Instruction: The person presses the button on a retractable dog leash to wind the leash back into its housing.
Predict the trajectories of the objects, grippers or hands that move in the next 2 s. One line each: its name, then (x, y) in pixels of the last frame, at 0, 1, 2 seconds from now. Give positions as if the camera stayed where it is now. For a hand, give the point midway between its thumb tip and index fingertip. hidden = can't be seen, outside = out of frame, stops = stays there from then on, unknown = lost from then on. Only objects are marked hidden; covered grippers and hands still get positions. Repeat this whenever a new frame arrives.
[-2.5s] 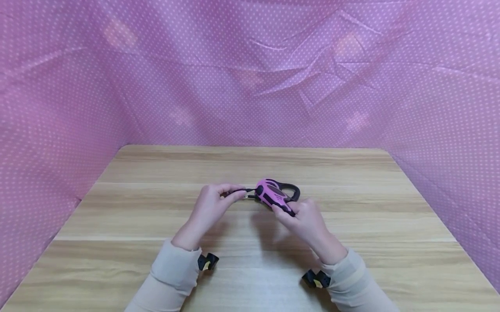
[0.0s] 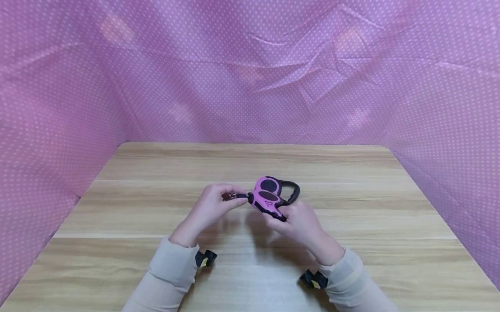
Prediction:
pink and black retractable dog leash: (267, 202) (265, 210) (263, 219)
left hand: (243, 197) (235, 213) (225, 215)
right hand: (273, 221) (269, 228) (265, 249)

